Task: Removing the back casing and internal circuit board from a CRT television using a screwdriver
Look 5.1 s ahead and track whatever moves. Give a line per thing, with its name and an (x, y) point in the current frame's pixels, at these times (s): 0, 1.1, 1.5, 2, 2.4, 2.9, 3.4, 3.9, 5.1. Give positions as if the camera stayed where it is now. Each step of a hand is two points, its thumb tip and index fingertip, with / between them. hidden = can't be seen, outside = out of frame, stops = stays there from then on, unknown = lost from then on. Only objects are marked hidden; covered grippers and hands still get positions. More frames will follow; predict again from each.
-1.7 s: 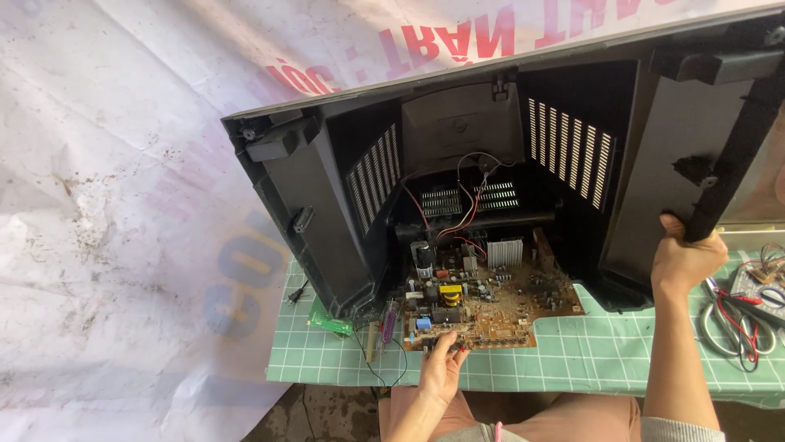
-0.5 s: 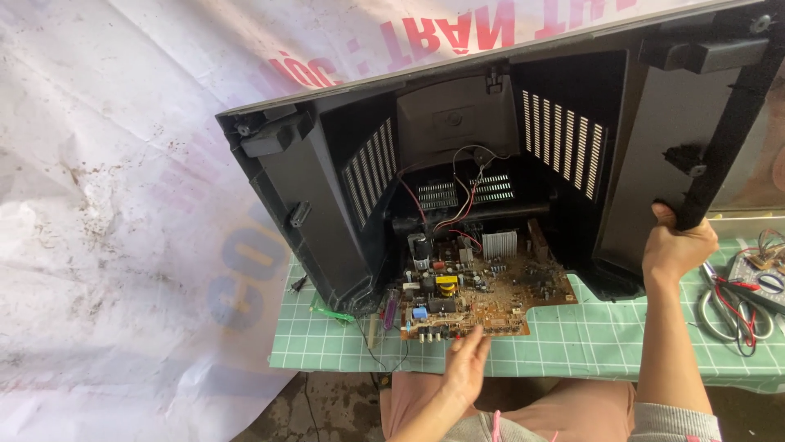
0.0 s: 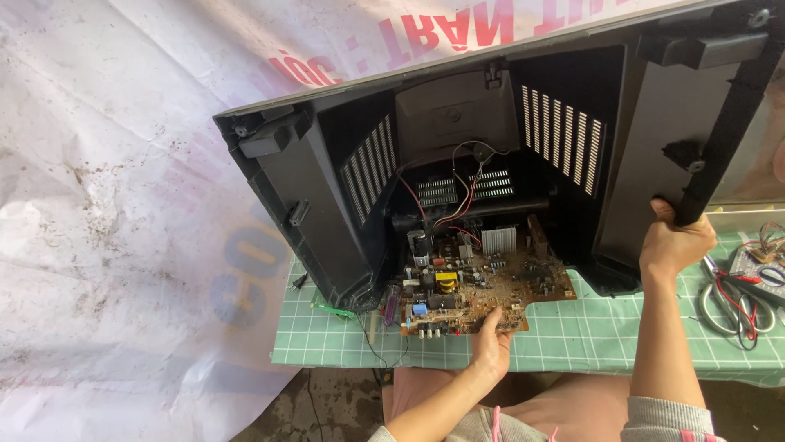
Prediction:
left hand: (500, 309)/(501, 307) (496, 313)/(499, 310) (498, 314)/(499, 310) (495, 312)/(497, 310) (390, 318)/(401, 320) (413, 268)/(406, 275) (419, 276)/(418, 278) (415, 279)/(403, 295) (449, 221)/(471, 188)
right hand: (658, 204)/(662, 214) (658, 205)/(661, 205) (663, 214)/(662, 202) (661, 203)/(663, 208) (657, 201)/(661, 197) (660, 204)/(661, 206) (660, 204)/(663, 203) (661, 204)/(661, 206) (658, 227)/(683, 232)

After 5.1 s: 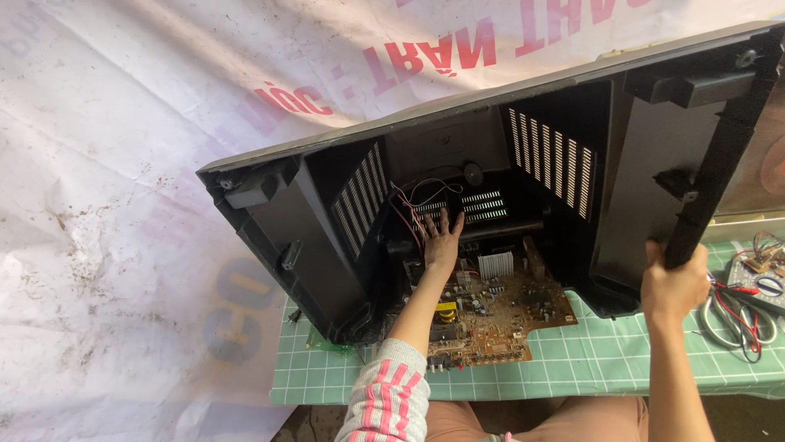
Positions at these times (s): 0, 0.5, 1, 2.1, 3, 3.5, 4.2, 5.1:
left hand: (442, 245)/(461, 211) (445, 242)/(463, 210) (445, 242)/(468, 209) (441, 240)/(470, 212) (441, 242)/(473, 213) (438, 239)/(475, 211) (502, 252)/(491, 198) (489, 208)/(481, 186)
right hand: (651, 246)/(676, 250) (521, 332)/(511, 333) (502, 319)/(495, 320) (503, 329)/(501, 332) (500, 334)/(503, 341) (498, 331)/(512, 347) (489, 332)/(496, 341) (491, 326)/(507, 342)

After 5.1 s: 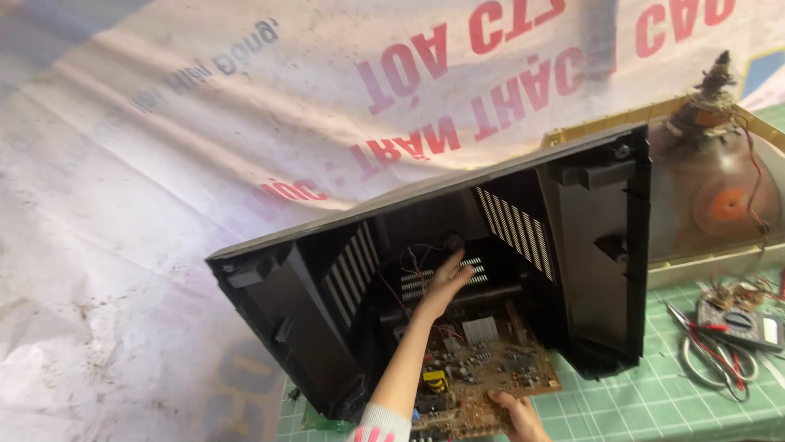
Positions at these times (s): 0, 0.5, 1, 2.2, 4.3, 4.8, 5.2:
black plastic TV back casing: (439, 264) (433, 279) (430, 287) (435, 244) (407, 263) (409, 238) (405, 230)
large brown and green TV circuit board: (473, 381) (471, 374) (468, 368) (459, 350) (394, 189) (377, 161) (377, 159)
left hand: (470, 268)/(462, 249) (318, 229)/(362, 200) (309, 339)/(283, 331) (317, 363)/(320, 359) (254, 227)/(255, 225) (236, 214)/(245, 220) (252, 212)/(243, 217)

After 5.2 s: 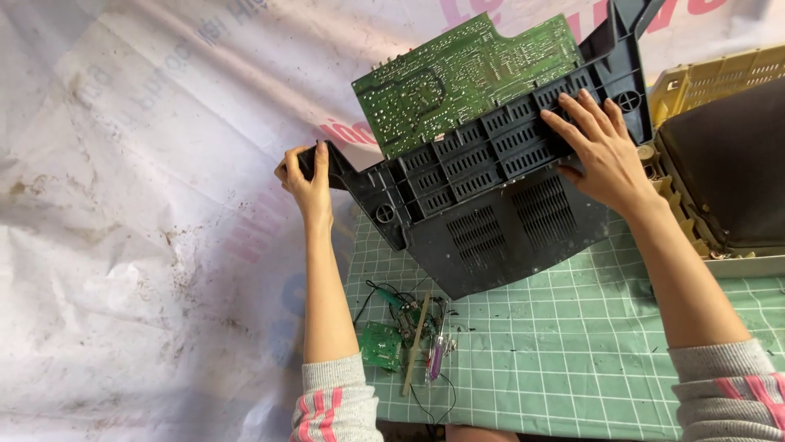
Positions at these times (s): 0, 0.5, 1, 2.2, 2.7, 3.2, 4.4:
black plastic TV back casing: (491, 178) (490, 194) (498, 223) (554, 292) (546, 292) (504, 293) (551, 291)
large brown and green TV circuit board: (466, 88) (440, 110) (440, 139) (499, 175) (508, 165) (468, 177) (516, 159)
left hand: (323, 148)/(312, 152) (311, 189)/(302, 197) (304, 242)/(302, 243) (424, 331)/(400, 276) (431, 359)/(397, 306) (433, 345)/(392, 312) (427, 341)/(402, 315)
right hand: (559, 170)/(544, 110) (618, 137)/(617, 116) (625, 153)/(639, 139) (732, 230)/(775, 221) unknown

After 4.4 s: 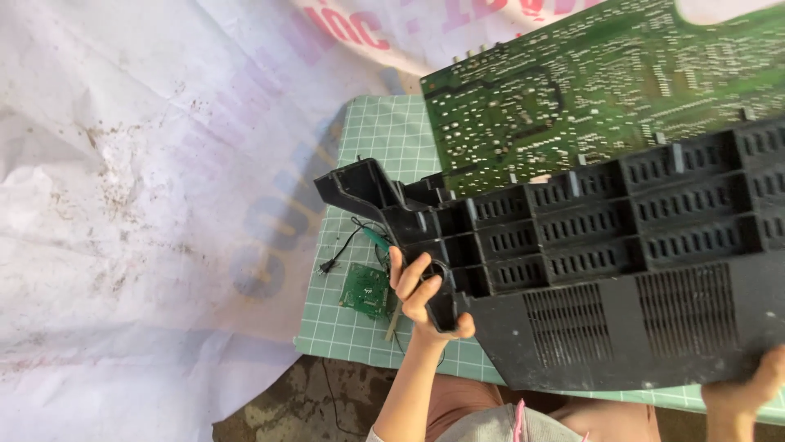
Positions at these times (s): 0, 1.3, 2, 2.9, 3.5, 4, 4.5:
black plastic TV back casing: (601, 264) (629, 171) (634, 181) (650, 210) (666, 208) (636, 216) (615, 226)
large brown and green TV circuit board: (595, 96) outside outside outside outside outside (604, 10)
left hand: (472, 322)/(438, 285) (396, 121)/(384, 102) (397, 151)/(381, 125) (380, 187)/(366, 159) (350, 154)/(346, 129) (354, 176)/(350, 146) (370, 222)/(359, 189)
right hand: (781, 347)/(765, 316) outside outside outside outside (767, 398)/outside (758, 384)/outside

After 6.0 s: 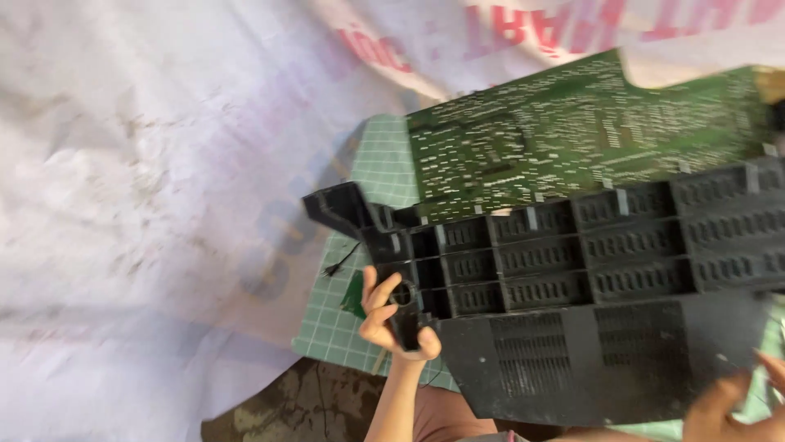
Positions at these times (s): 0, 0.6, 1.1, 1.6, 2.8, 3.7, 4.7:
black plastic TV back casing: (577, 295) (588, 294) (607, 292) (616, 293) (652, 294) (654, 291) (654, 267)
large brown and green TV circuit board: (570, 141) (557, 141) (573, 140) (586, 140) (619, 140) (627, 140) (619, 133)
left hand: (426, 332)/(396, 309) (449, 363)/(436, 354) (657, 316)/(626, 222) (657, 298)/(628, 224) (680, 307)/(644, 230) (661, 301)/(664, 286) (668, 287)/(662, 286)
right hand: (742, 379)/(758, 354) (683, 294)/(656, 318) (660, 300)/(649, 308) (662, 295)/(643, 300) (706, 292)/(663, 296) (740, 291)/(781, 255) (762, 272)/(763, 267)

